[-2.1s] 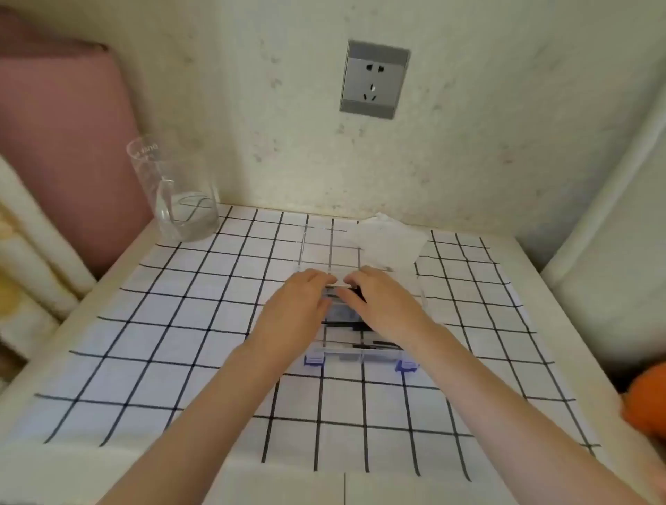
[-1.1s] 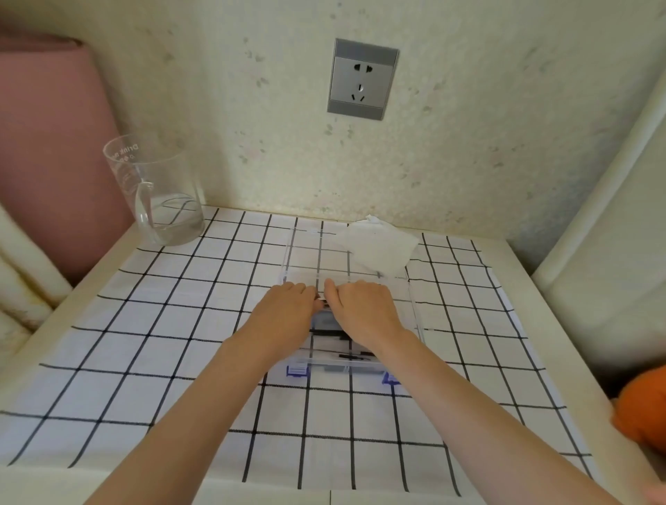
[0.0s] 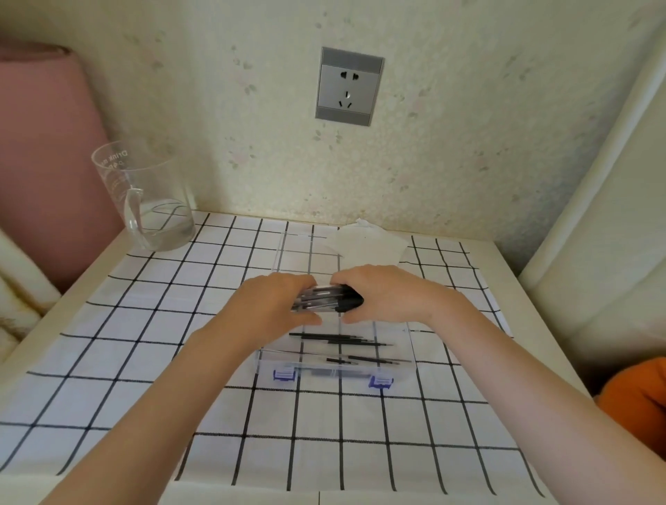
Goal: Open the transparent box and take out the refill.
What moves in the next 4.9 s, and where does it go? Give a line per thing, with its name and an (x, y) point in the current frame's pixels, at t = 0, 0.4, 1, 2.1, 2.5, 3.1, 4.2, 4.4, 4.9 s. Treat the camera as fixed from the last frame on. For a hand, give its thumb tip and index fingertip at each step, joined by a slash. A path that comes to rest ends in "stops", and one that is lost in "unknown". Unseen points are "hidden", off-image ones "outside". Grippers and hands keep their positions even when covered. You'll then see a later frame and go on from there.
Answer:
bunch of black pens: (325, 299) (318, 413) (315, 424) (344, 432) stops
clear pen with black grip: hidden hidden hidden (346, 420) (338, 427) (330, 402) (342, 410) stops
clear pen cap with black clip: hidden hidden hidden (376, 411) (374, 409) (418, 425) hidden hidden hidden
silver pen tip cone: hidden hidden hidden hidden hidden (355, 392) (375, 396) (378, 397) (374, 389)
left hand: (329, 312)/(319, 295) (298, 463)/(308, 415) (301, 441)/(302, 387) (368, 413)/(374, 406) (373, 416)/(379, 406) (343, 408)/(349, 390) (368, 408)/(380, 402) (370, 409)/(380, 406) (368, 405)/(376, 396)
right hand: (340, 316)/(337, 303) (327, 429)/(318, 398) (343, 451)/(339, 385) (374, 415)/(368, 416) (372, 412)/(369, 414) (421, 433)/(418, 427) (378, 390)/(371, 383) (377, 392)/(366, 393) (377, 396)/(364, 384)

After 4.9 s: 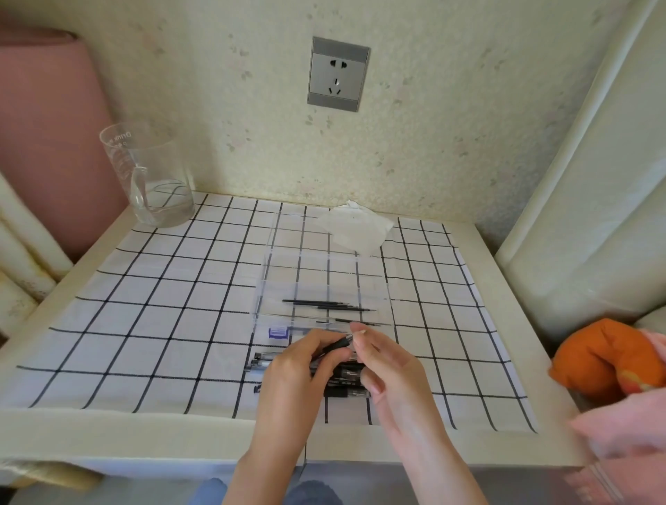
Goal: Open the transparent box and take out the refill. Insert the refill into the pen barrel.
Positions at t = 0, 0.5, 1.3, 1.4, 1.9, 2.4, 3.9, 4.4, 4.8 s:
clear pen with black grip: (326, 351) (327, 341) (331, 332) (331, 332) (342, 315) (340, 304) (346, 318) (348, 319) (337, 321)
silver pen tip cone: (353, 336) (356, 330) (358, 315) (358, 316) (360, 302) (355, 295) (388, 367) (385, 365) (382, 364)
black ink refill: hidden hidden hidden hidden hidden hidden (364, 311) (368, 308) (386, 299)
left hand: (348, 351)/(355, 341) (352, 339)/(353, 334) (356, 332)/(358, 322) (356, 330)/(355, 320) (357, 311)/(361, 312) (350, 303)/(354, 309) (354, 318)/(355, 321) (356, 321)/(361, 319) (341, 321)/(345, 320)
right hand: (355, 340)/(346, 334) (356, 325)/(346, 328) (357, 315)/(347, 309) (358, 311)/(347, 310) (364, 301)/(348, 296) (360, 293)/(344, 293) (396, 360)/(387, 352) (364, 307)/(358, 309) (420, 274)/(414, 281)

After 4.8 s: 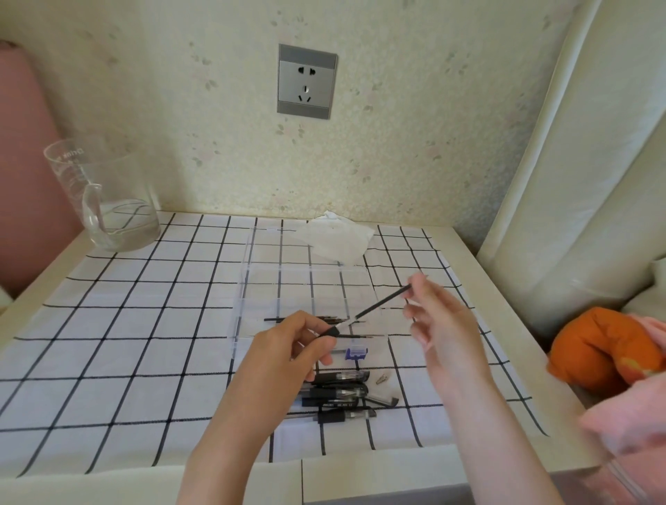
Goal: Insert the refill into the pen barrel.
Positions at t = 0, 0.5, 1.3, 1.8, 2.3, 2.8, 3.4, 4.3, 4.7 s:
clear pen with black grip: (327, 334) (318, 327) (309, 325) (309, 322) (308, 320) (313, 317) (309, 317) (304, 311) (308, 315)
black ink refill: (379, 304) (408, 335) (396, 341) (385, 347) stops
clear and black ink refill: hidden hidden (334, 325) (332, 292) (367, 273) (362, 275) (363, 273) (316, 296) (322, 301)
left hand: (331, 334)/(335, 332) (324, 325)/(328, 325) (317, 321)/(320, 323) (315, 318)/(318, 317) (313, 319)/(317, 317) (317, 316)/(321, 314) (313, 315)/(319, 313) (305, 310)/(311, 309) (310, 314)/(316, 312)
right hand: (411, 275)/(405, 283) (390, 294)/(394, 307) (333, 320)/(329, 326) (331, 294)/(317, 290) (373, 253)/(354, 272) (368, 259)/(348, 276) (376, 255)/(354, 273) (378, 355)/(372, 354) (376, 379)/(374, 381)

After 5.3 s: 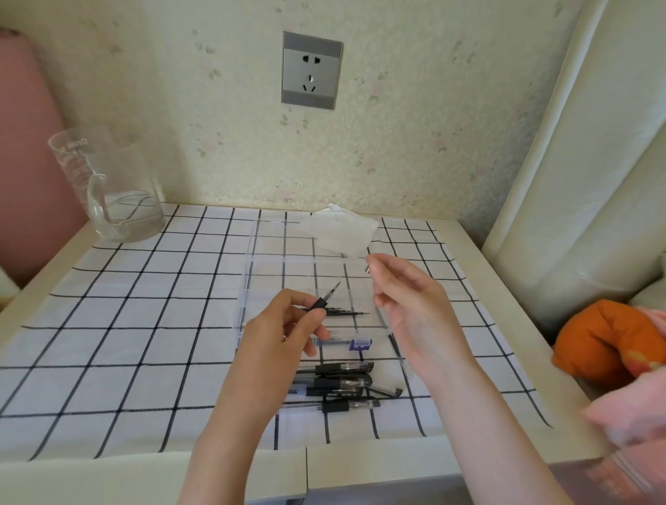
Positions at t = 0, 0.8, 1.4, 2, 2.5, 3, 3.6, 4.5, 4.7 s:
clear pen cap with black clip: (385, 392) (385, 392) (385, 392) (385, 392) (385, 392) (385, 392) (385, 392) (393, 371) (398, 332)
silver pen tip cone: (368, 267) (333, 294) (333, 295) (333, 297) (334, 293) (334, 297) (340, 296) (341, 290) (346, 290)
left hand: (320, 304)/(324, 303) (322, 309)/(325, 306) (327, 308)/(330, 305) (325, 308)/(328, 304) (325, 308)/(328, 304) (328, 309)/(331, 306) (331, 311)/(338, 306) (318, 309)/(326, 318) (321, 309)/(330, 316)
right hand: (370, 269)/(363, 260) (332, 289)/(328, 289) (328, 282)/(323, 290) (329, 297)/(322, 298) (336, 291)/(324, 289) (334, 298)/(327, 298) (336, 284)/(329, 296) (395, 369)/(402, 370) (405, 327)/(400, 327)

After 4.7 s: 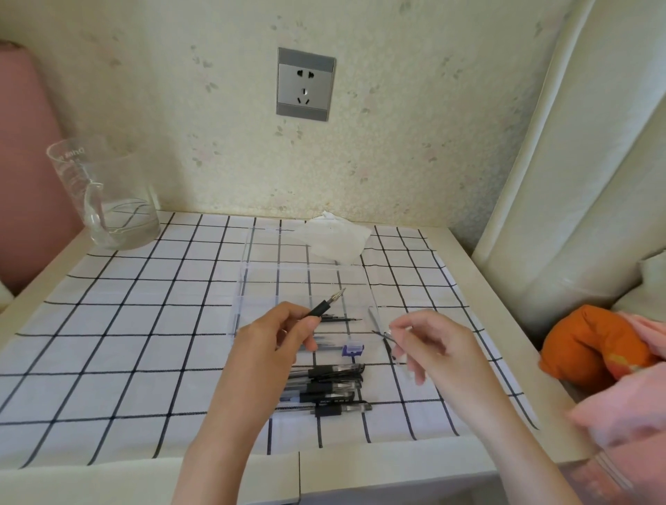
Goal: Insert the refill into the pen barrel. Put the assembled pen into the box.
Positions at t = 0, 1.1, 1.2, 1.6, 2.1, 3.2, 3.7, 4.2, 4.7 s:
clear pen with black grip: (317, 310) (322, 316) (322, 319) (321, 323) (339, 255) (300, 308) stops
clear pen cap with black clip: (387, 336) (347, 300) (348, 302) (347, 309) (377, 245) hidden hidden hidden hidden
clear pen with black grip: hidden hidden hidden hidden hidden (320, 373) (327, 372) (324, 349) (323, 340)
clear pen cap with black clip: hidden hidden hidden hidden hidden (351, 371) (348, 371) (360, 344) (360, 322)
left hand: (314, 315)/(322, 322) (316, 318)/(328, 331) (314, 319)/(328, 332) (317, 325)/(328, 340) (289, 323)/(299, 317) (320, 359)/(329, 349) (322, 354)/(330, 352) (332, 346)/(347, 332) (348, 326)/(357, 335)
right hand: (395, 332)/(391, 332) (345, 295)/(333, 299) (341, 299)/(331, 304) (341, 304)/(329, 309) (376, 240)/(370, 243) (349, 348)/(335, 330) (344, 363)/(334, 354) (351, 353)/(350, 342) (352, 321)/(340, 333)

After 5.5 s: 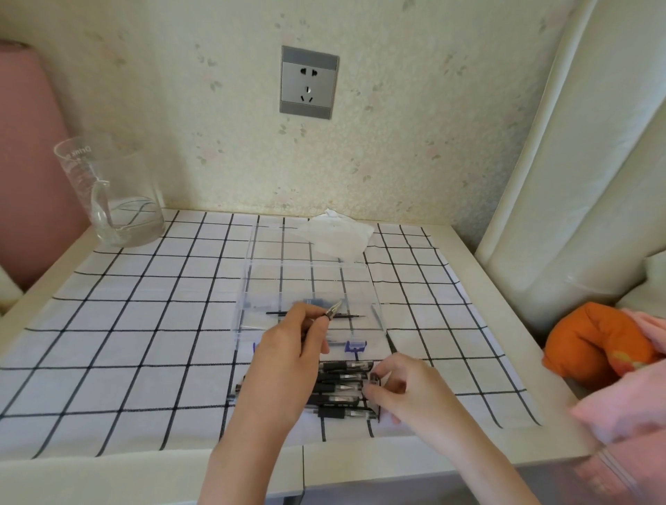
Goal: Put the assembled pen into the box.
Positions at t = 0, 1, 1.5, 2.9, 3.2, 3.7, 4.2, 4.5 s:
clear pen with black grip: (317, 322) (334, 327) (334, 321) (328, 317) (327, 314) (328, 318) (324, 324) (327, 319)
clear pen cap with black clip: (375, 381) (375, 408) stops
left hand: (322, 315)/(333, 319) (342, 325)/(351, 330) (337, 319)/(349, 332) (330, 314)/(343, 323) (326, 312)/(340, 320) (332, 312)/(341, 324) (328, 323)/(337, 333) (329, 317)/(340, 327)
right hand: (361, 385)/(368, 375) (352, 315)/(341, 318) (352, 309)/(336, 305) (345, 309)/(332, 307) (339, 310)/(329, 305) (341, 309)/(330, 312) (338, 305)/(333, 326) (341, 306)/(327, 306)

